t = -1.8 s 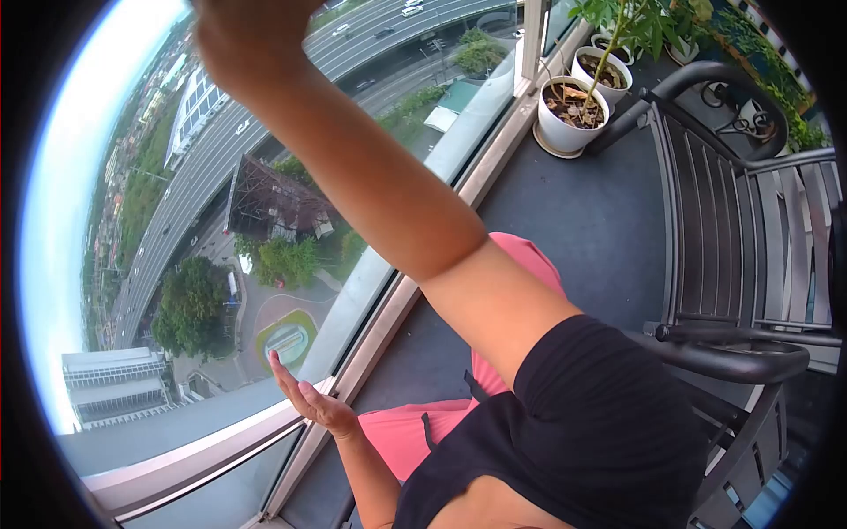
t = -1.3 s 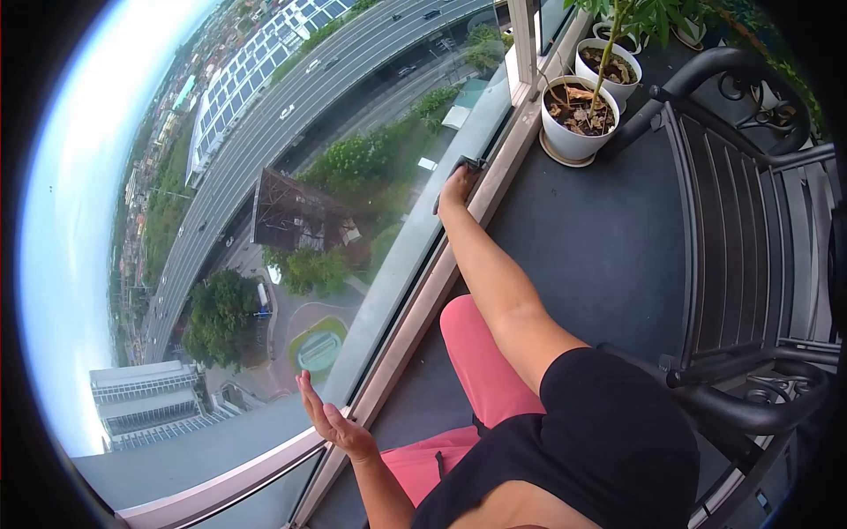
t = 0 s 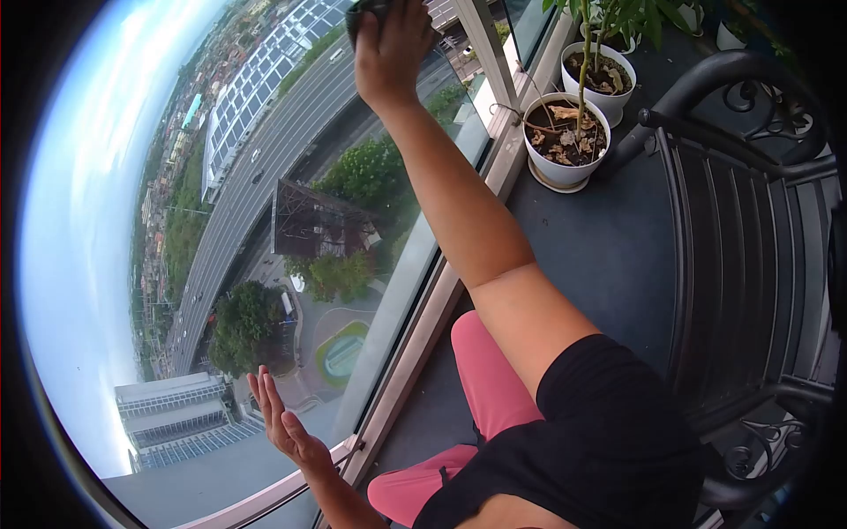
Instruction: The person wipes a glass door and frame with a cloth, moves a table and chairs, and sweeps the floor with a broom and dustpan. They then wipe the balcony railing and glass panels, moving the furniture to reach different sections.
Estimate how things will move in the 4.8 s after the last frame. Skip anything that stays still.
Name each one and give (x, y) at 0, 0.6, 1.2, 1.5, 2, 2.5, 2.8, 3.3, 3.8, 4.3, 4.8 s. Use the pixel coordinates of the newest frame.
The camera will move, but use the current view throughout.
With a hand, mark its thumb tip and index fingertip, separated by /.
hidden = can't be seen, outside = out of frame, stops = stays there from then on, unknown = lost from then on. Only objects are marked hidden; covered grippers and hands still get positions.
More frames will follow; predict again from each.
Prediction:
gray cleaning cloth: (365, 17) (468, 162) (375, 391) (347, 458) (349, 445) (400, 349) (470, 203) (501, 117) (458, 216) outside hidden
left hand: (282, 411)/(265, 373) (302, 479)/(288, 456) (349, 469)/(341, 460) (347, 483)/(334, 475) (344, 480)/(331, 472) (351, 444)/(341, 435) (373, 438)/(362, 427) unknown
right hand: (362, 20)/outside (473, 152)/(472, 159) (384, 403)/(370, 389) (361, 456)/(345, 450) (360, 451)/(345, 448) (415, 343)/(395, 351) (495, 206)/(471, 197) (497, 136)/(492, 120) (434, 288)/(437, 285) (290, 513)/(296, 514) unknown

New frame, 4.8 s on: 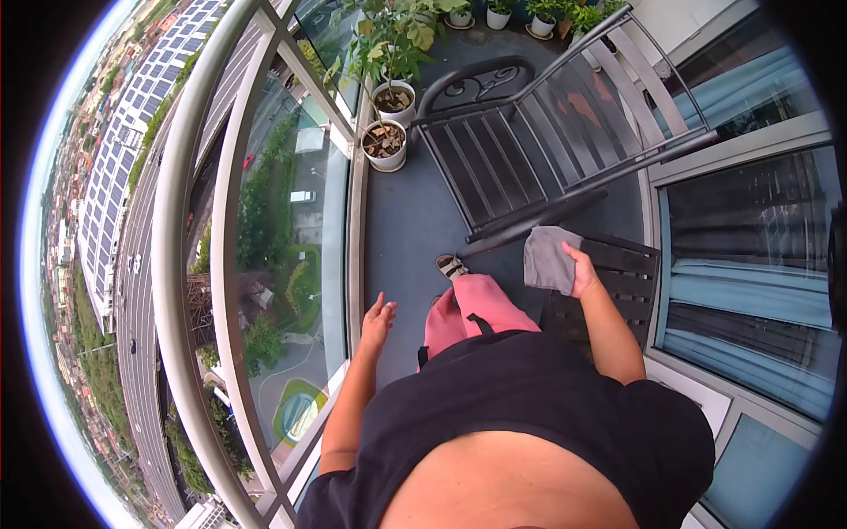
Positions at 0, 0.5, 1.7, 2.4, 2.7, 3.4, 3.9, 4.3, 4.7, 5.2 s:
gray cleaning cloth: (549, 259) (600, 259) (565, 361) (460, 455) (467, 471) (448, 492) outside outside outside outside
dark slatted side table: (609, 291) (609, 291) (609, 291) (589, 327) (575, 333) (580, 359) stops
dark metal slatted armchair: (511, 467) (511, 467) (511, 467) (511, 467) (511, 467) (511, 467) (511, 467) (511, 467) (511, 467) (517, 487)
left hand: (389, 304)/(380, 294) (429, 306)/(413, 295) (528, 271)/(514, 258) (542, 311)/(533, 312) (516, 316)/(509, 317) (470, 347)/(464, 324) (504, 458)/(515, 443) (460, 512)/(477, 505) outside outside
right hand: (562, 242)/(542, 244) (621, 244)/(601, 241) (587, 364)/(573, 352) (475, 469)/(467, 451) (482, 483)/(475, 466) (453, 509)/(454, 489) outside outside outside outside

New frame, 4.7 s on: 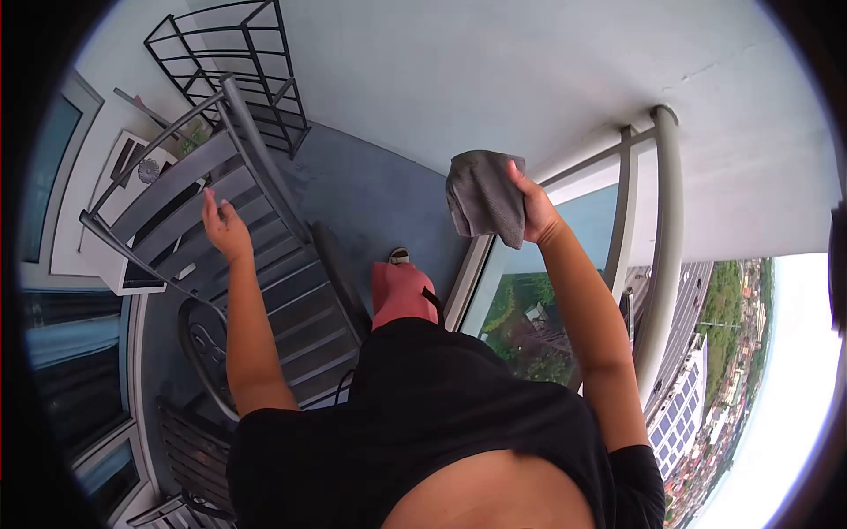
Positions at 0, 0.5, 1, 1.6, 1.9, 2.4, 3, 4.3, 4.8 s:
gray cleaning cloth: (486, 197) (431, 80) (273, 37) (135, 139) (91, 232) (72, 310) (122, 458) (164, 521) outside
dark metal slatted armchair: (265, 278) (263, 261) (266, 279) (247, 286) (246, 302) (254, 315) (242, 305) (262, 284) (265, 286)
left hand: (226, 202)/(207, 189) (208, 89)/(198, 94) (148, 161)/(116, 197) (138, 166)/(114, 204) (117, 193)/(100, 234) (103, 218)/(102, 244) (92, 234)/(88, 271) (131, 167)/(126, 164) (110, 169)/(122, 170)
right hand: (516, 161)/(477, 172) (452, 49)/(427, 64) (269, 17)/(262, 40) (115, 133)/(122, 155) (76, 229)/(80, 245) (61, 313)/(68, 324) (114, 469)/(125, 471) outside outside

